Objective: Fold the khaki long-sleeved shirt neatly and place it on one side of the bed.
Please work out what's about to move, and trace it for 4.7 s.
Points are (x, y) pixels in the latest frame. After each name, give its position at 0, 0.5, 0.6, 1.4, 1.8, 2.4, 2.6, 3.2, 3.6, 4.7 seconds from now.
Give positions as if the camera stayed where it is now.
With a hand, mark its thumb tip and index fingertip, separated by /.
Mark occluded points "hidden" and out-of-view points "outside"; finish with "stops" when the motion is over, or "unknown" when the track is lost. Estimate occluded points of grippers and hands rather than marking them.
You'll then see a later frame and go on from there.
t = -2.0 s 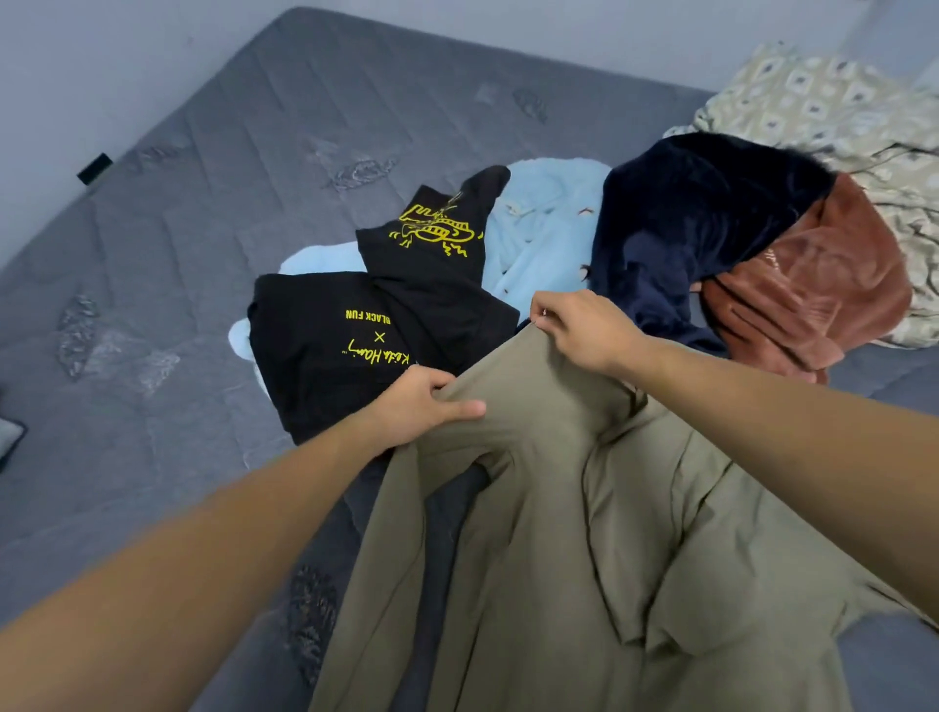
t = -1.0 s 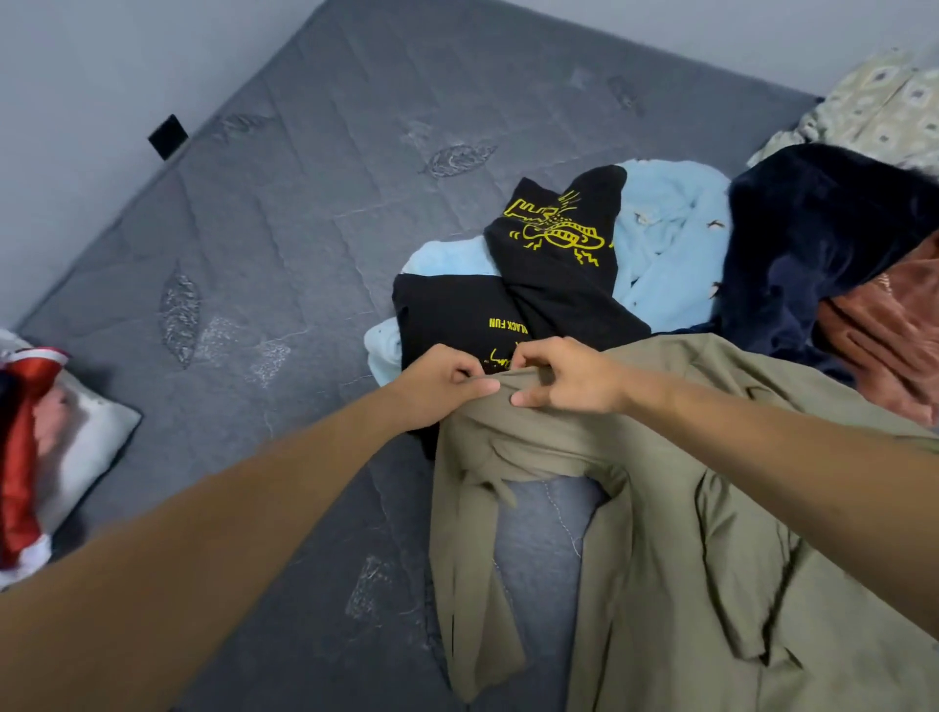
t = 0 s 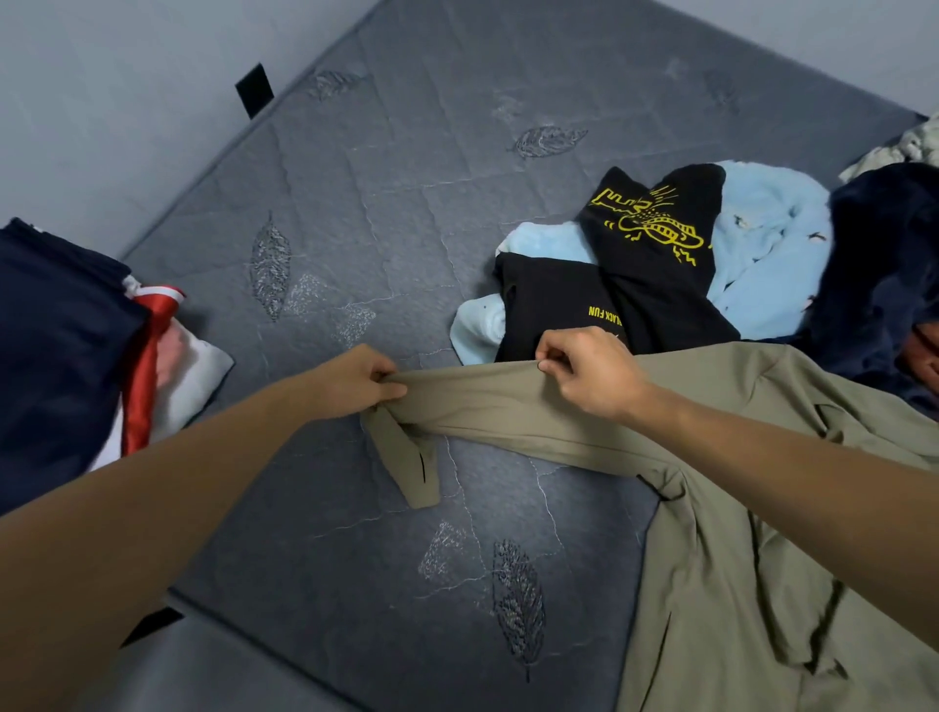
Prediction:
khaki long-sleeved shirt: (763, 543) (750, 550) (743, 547) (678, 471) (702, 479) (869, 586) (860, 627) outside outside outside
left hand: (405, 391)/(388, 403) (350, 444)/(325, 438) (340, 427)/(308, 429) (269, 429)/(264, 438) (304, 407)/(314, 413) (646, 459)/(648, 467) (744, 499)/(742, 504) outside outside outside
right hand: (547, 363)/(546, 367) (532, 368)/(533, 374) (530, 372)/(525, 377) (296, 480)/(310, 423) (343, 421)/(345, 422) (684, 479)/(678, 484) (822, 509)/(819, 509) outside outside outside

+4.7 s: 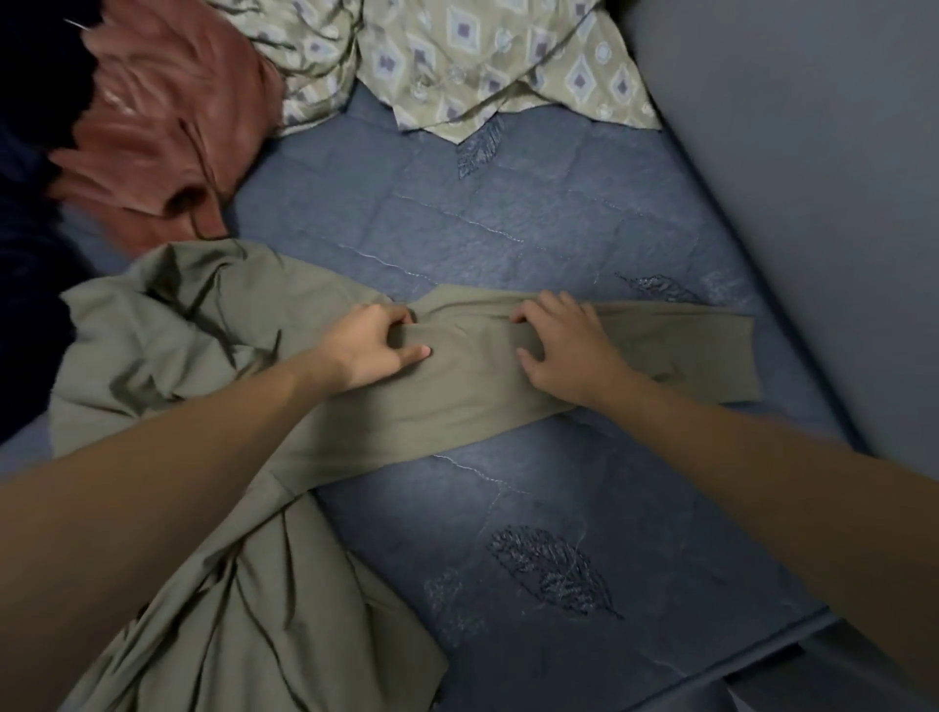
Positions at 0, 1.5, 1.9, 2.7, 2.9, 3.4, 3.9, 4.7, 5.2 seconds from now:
khaki long-sleeved shirt: (279, 470) (288, 468) (291, 492) (277, 487) (264, 506) (267, 516) (280, 493) (293, 492) (279, 484)
left hand: (428, 348)/(410, 337) (205, 278)/(176, 289) (187, 328)/(159, 271) outside outside outside outside outside outside
right hand: (522, 355)/(521, 328) (289, 291)/(309, 296) (260, 340)/(258, 302) outside outside outside outside/(381, 676) (396, 651)/(417, 672) (450, 625)/(462, 587)

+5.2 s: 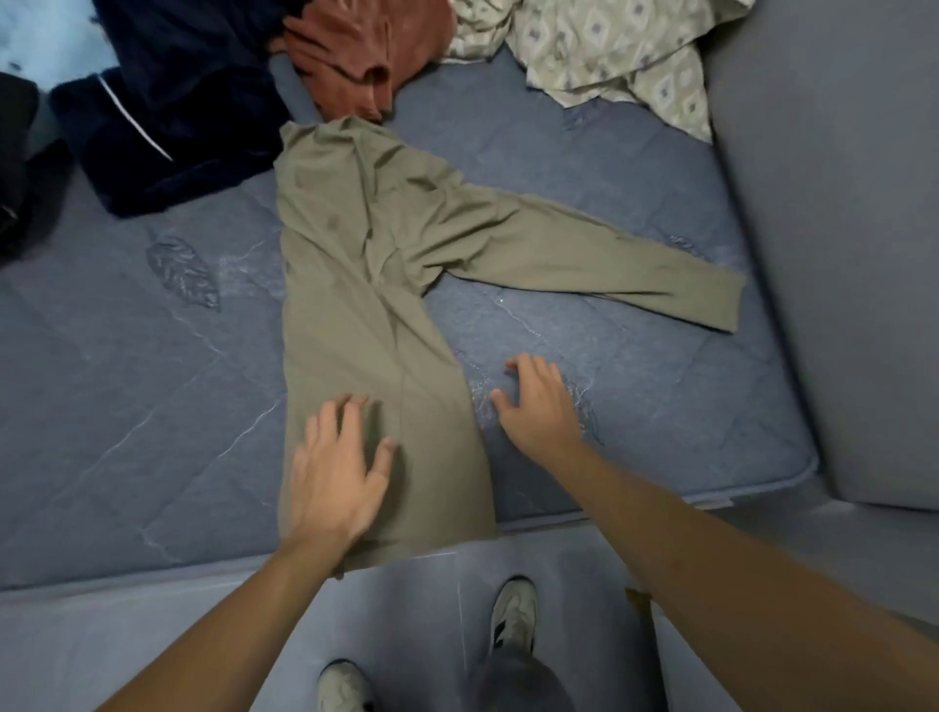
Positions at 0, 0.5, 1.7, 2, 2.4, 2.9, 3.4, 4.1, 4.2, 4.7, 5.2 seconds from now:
khaki long-sleeved shirt: (374, 323) (374, 323) (413, 265) (353, 297) (332, 333) (334, 331) (334, 325) (351, 331) (355, 337) (387, 345) (383, 353)
left hand: (386, 439)/(363, 403) (627, 307)/(618, 267) (692, 292)/(693, 296) (627, 271)/(626, 282) (500, 245)/(495, 255) (554, 295)/(525, 249) (596, 279)/(551, 246) (448, 235)/(439, 255) (409, 217)/(403, 247) (341, 248)/(331, 218) (328, 385)/(306, 389)
right hand: (496, 391)/(508, 373) (668, 277)/(676, 257) (722, 266)/(692, 261) (649, 259)/(647, 252) (558, 228)/(556, 224) (563, 232)/(578, 218) (587, 220)/(577, 205) (488, 175)/(473, 172) (445, 159)/(432, 165) (367, 235)/(352, 208) (409, 331)/(424, 346)

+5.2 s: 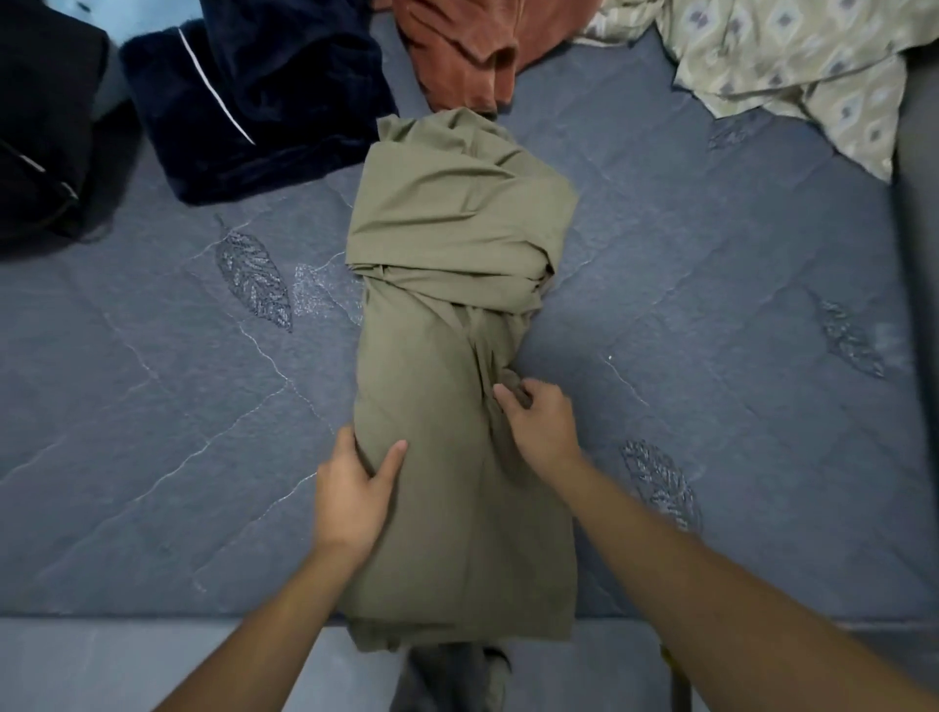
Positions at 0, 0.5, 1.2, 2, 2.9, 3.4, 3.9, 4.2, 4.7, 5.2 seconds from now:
khaki long-sleeved shirt: (448, 374) (456, 399) (438, 459) (444, 462) (444, 408) (446, 406) (447, 389) (446, 381) (445, 391) (424, 484)
left hand: (404, 444)/(377, 441) (395, 588)/(393, 573) (304, 679)/(352, 610) (318, 611)/(389, 595) (366, 498)/(353, 501) (397, 560)/(394, 551) (375, 501)/(384, 495) (353, 545)/(383, 515) (371, 518)/(398, 473) (329, 651)/(371, 596)
right hand: (499, 387)/(516, 409) (498, 552)/(528, 523) (523, 651)/(545, 589) (540, 634)/(491, 591) (468, 625)/(467, 554) (498, 576)/(501, 556) (511, 509)/(516, 508) (527, 544)/(498, 501) (545, 536)/(511, 480) (539, 632)/(506, 612)

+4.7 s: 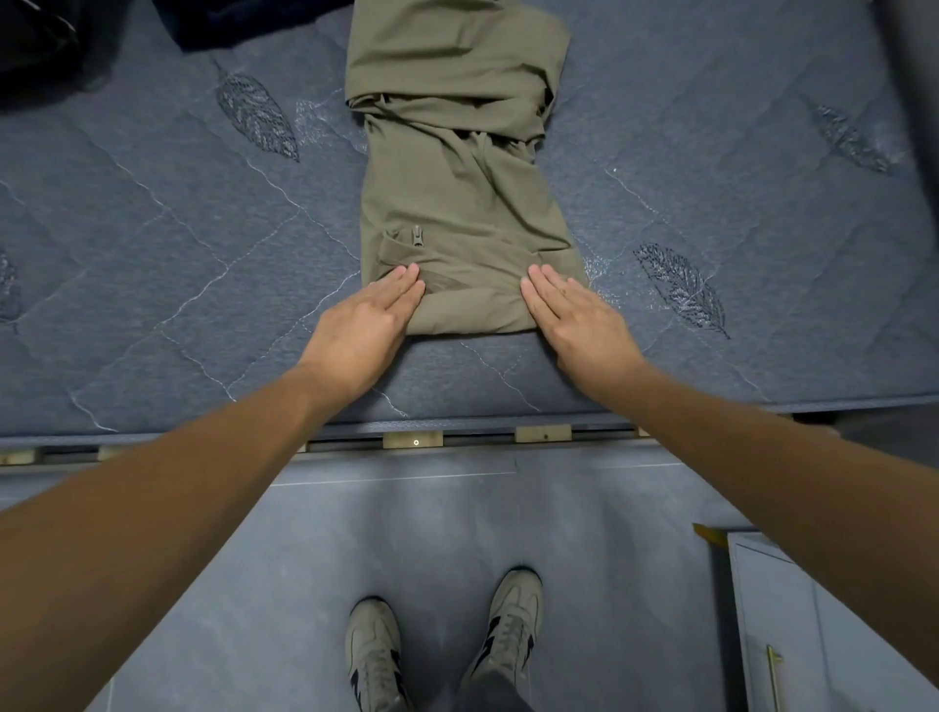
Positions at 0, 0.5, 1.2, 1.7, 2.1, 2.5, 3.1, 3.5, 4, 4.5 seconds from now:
khaki long-sleeved shirt: (458, 169) (447, 241) (451, 208) (456, 135) (458, 161) (456, 158) (295, 192) outside outside outside
left hand: (397, 315)/(418, 271) (369, 439)/(405, 384) (367, 282)/(373, 296) outside (417, 107)/(381, 55) (411, 75)/(395, 97) (124, 89)/(124, 69) outside outside outside
right hand: (570, 325)/(531, 278) (575, 403)/(540, 384) (579, 316)/(566, 293) (561, 50)/(582, 12) (503, 141)/(539, 105) (490, 72)/(529, 116) (290, 60)/(334, 33) outside outside outside

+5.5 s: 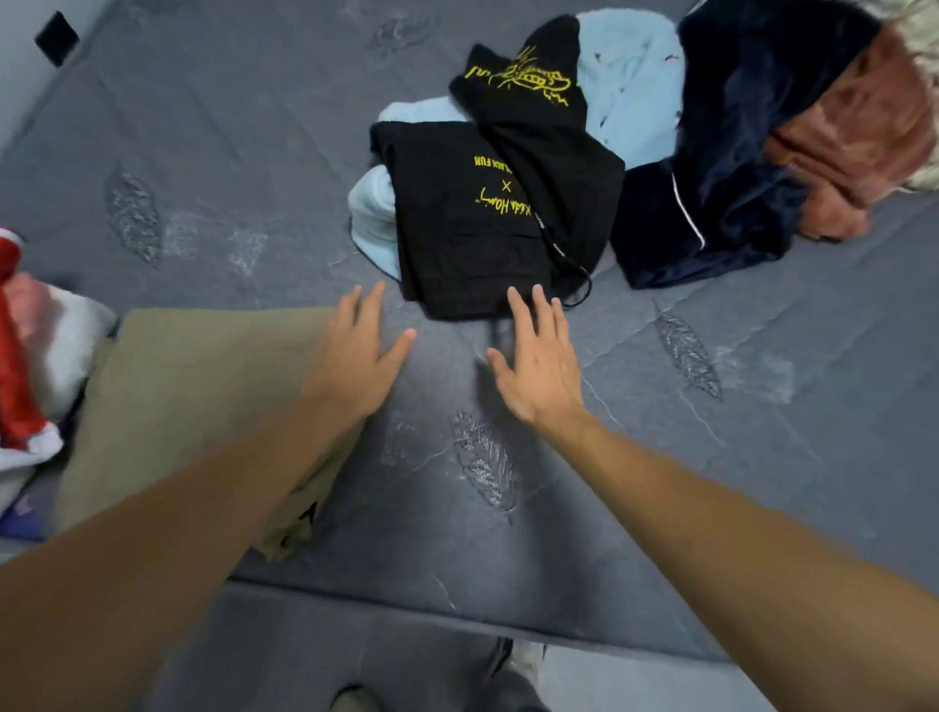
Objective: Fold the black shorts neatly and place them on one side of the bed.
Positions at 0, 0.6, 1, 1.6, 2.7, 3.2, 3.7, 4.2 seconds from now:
black shorts with yellow print: (499, 183) (490, 195) (506, 216) (570, 397) (842, 365) hidden hidden hidden
left hand: (408, 332)/(375, 286) (467, 274)/(432, 290) (464, 331)/(459, 338) (514, 569)/(502, 565) (860, 375)/(868, 344) unknown
right hand: (493, 349)/(519, 290) (570, 294)/(562, 270) (589, 335)/(584, 318) (667, 590)/(665, 549) outside unknown

